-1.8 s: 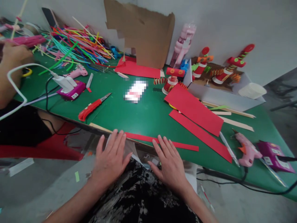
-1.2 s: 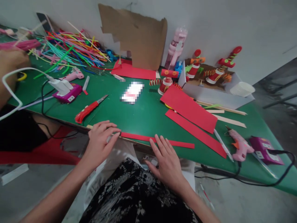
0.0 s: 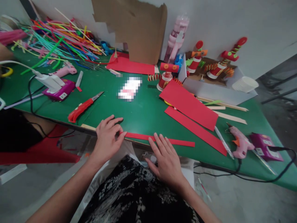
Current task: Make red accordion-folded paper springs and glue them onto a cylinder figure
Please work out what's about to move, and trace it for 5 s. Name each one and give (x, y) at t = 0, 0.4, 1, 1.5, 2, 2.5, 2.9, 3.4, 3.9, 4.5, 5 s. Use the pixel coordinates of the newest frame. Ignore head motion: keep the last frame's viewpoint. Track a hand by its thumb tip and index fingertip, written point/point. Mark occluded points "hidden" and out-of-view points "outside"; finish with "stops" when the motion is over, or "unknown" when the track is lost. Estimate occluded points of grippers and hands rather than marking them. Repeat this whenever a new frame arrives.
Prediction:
narrow folded red paper strip: (156, 139) (155, 139) (154, 138) (155, 139) (153, 138) (154, 140) (156, 140) (155, 140) (150, 140) (154, 140) (157, 139)
left hand: (124, 131)/(123, 136) (124, 132)/(134, 125) (124, 136)/(141, 138) (120, 136)/(134, 136) (106, 139)/(126, 135) (124, 147)/(135, 134) (143, 156)/(145, 138) (130, 150)/(134, 134) (127, 154)/(133, 137) (124, 150)/(129, 136) (175, 157)/(175, 139)

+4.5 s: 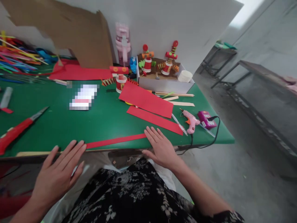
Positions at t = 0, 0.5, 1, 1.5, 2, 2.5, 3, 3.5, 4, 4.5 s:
left hand: (86, 162)/(86, 144) (142, 149)/(140, 133) (97, 156)/(100, 140) (83, 159)/(86, 142) (82, 159)/(85, 142) (77, 159)/(83, 143) (103, 155)/(108, 137) (94, 154)/(93, 136) (78, 157)/(76, 138) (110, 152)/(113, 135)
right hand: (142, 151)/(143, 130) (143, 150)/(144, 129) (144, 149)/(144, 128) (117, 161)/(123, 126) (96, 174)/(97, 143) (141, 151)/(141, 130) (106, 170)/(111, 136) (121, 160)/(122, 133) (144, 150)/(149, 126) (113, 161)/(117, 136)

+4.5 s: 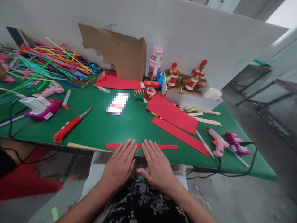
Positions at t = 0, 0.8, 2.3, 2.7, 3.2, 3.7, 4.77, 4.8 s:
left hand: (134, 159)/(138, 144) (122, 159)/(129, 143) (128, 158)/(133, 143) (111, 157)/(116, 142) (123, 159)/(131, 143) (121, 159)/(127, 144) (135, 158)/(140, 145) (134, 158)/(139, 145)
right hand: (136, 170)/(141, 145) (147, 169)/(154, 142) (132, 172)/(139, 145) (152, 165)/(157, 143) (138, 170)/(144, 142) (140, 168)/(145, 143) (131, 169)/(140, 142) (131, 169)/(140, 142)

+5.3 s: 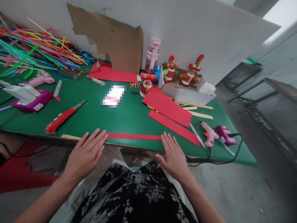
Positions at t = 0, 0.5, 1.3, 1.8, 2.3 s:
narrow folded red paper strip: (138, 137) (141, 138) (155, 140) (150, 139) (140, 138)
narrow tan paper strip: (195, 105) (195, 105) (200, 107) (213, 63) (46, 205)
left hand: (104, 146)/(110, 132) (129, 139)/(141, 131) (193, 113)/(191, 109) (229, 79)/(216, 79) (59, 166)/(67, 161)
right hand: (156, 154)/(162, 134) (191, 148)/(186, 139) (156, 140)/(160, 132) (159, 137)/(161, 130) (133, 145)/(138, 129)

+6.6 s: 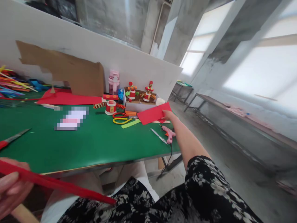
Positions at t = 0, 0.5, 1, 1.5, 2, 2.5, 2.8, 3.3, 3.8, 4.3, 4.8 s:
narrow folded red paper strip: hidden (93, 160) (128, 151) (128, 137) (134, 137) (119, 150) (106, 149) (98, 144) (108, 144) (87, 155) (102, 150)
narrow tan paper strip: hidden (62, 173) (96, 161) (79, 153) (81, 155) (107, 153) (101, 157) (86, 154) (117, 153) (90, 156) (80, 159)
white pen: (159, 136) (159, 136) (159, 136) (159, 136) (159, 136) (159, 136) (159, 136) (159, 136) (159, 136) (155, 132) (136, 130)
right hand: (164, 117)/(163, 110) (141, 135)/(135, 129) (118, 125)/(117, 129) (117, 119)/(115, 122) (118, 121)/(120, 125) (113, 118)/(114, 123) (108, 117)/(109, 121) (105, 131)/(100, 133) (125, 133)/(121, 132) (155, 133)/(157, 135) (135, 127)/(139, 127)

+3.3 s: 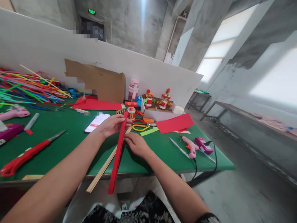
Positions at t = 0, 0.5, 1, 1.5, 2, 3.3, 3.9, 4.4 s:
narrow folded red paper strip: (119, 152) (127, 154) (108, 163) (121, 159) (108, 166) (106, 166) (103, 167) (104, 168)
narrow tan paper strip: (108, 162) (136, 165) (111, 165) (101, 166) (100, 169) (99, 168) stops
pink hot glue gun: (191, 146) (191, 146) (191, 146) (191, 146) (191, 146) (181, 136) (154, 132) (153, 134)
white pen: (179, 147) (179, 147) (174, 144) (159, 142) (160, 140) (170, 148) stops
left hand: (126, 120)/(124, 119) (127, 121)/(126, 122) (130, 126)/(131, 126) (129, 123)/(128, 123) (134, 130)/(132, 131) (138, 132)/(134, 132) (138, 135)/(135, 138) (137, 134)/(136, 136)
right hand: (125, 139)/(120, 141) (145, 143)/(141, 142) (174, 145)/(176, 147) (156, 137)/(159, 137) (157, 139)/(153, 139) (180, 140)/(175, 141) (152, 137)/(151, 136) (151, 141)/(149, 134)

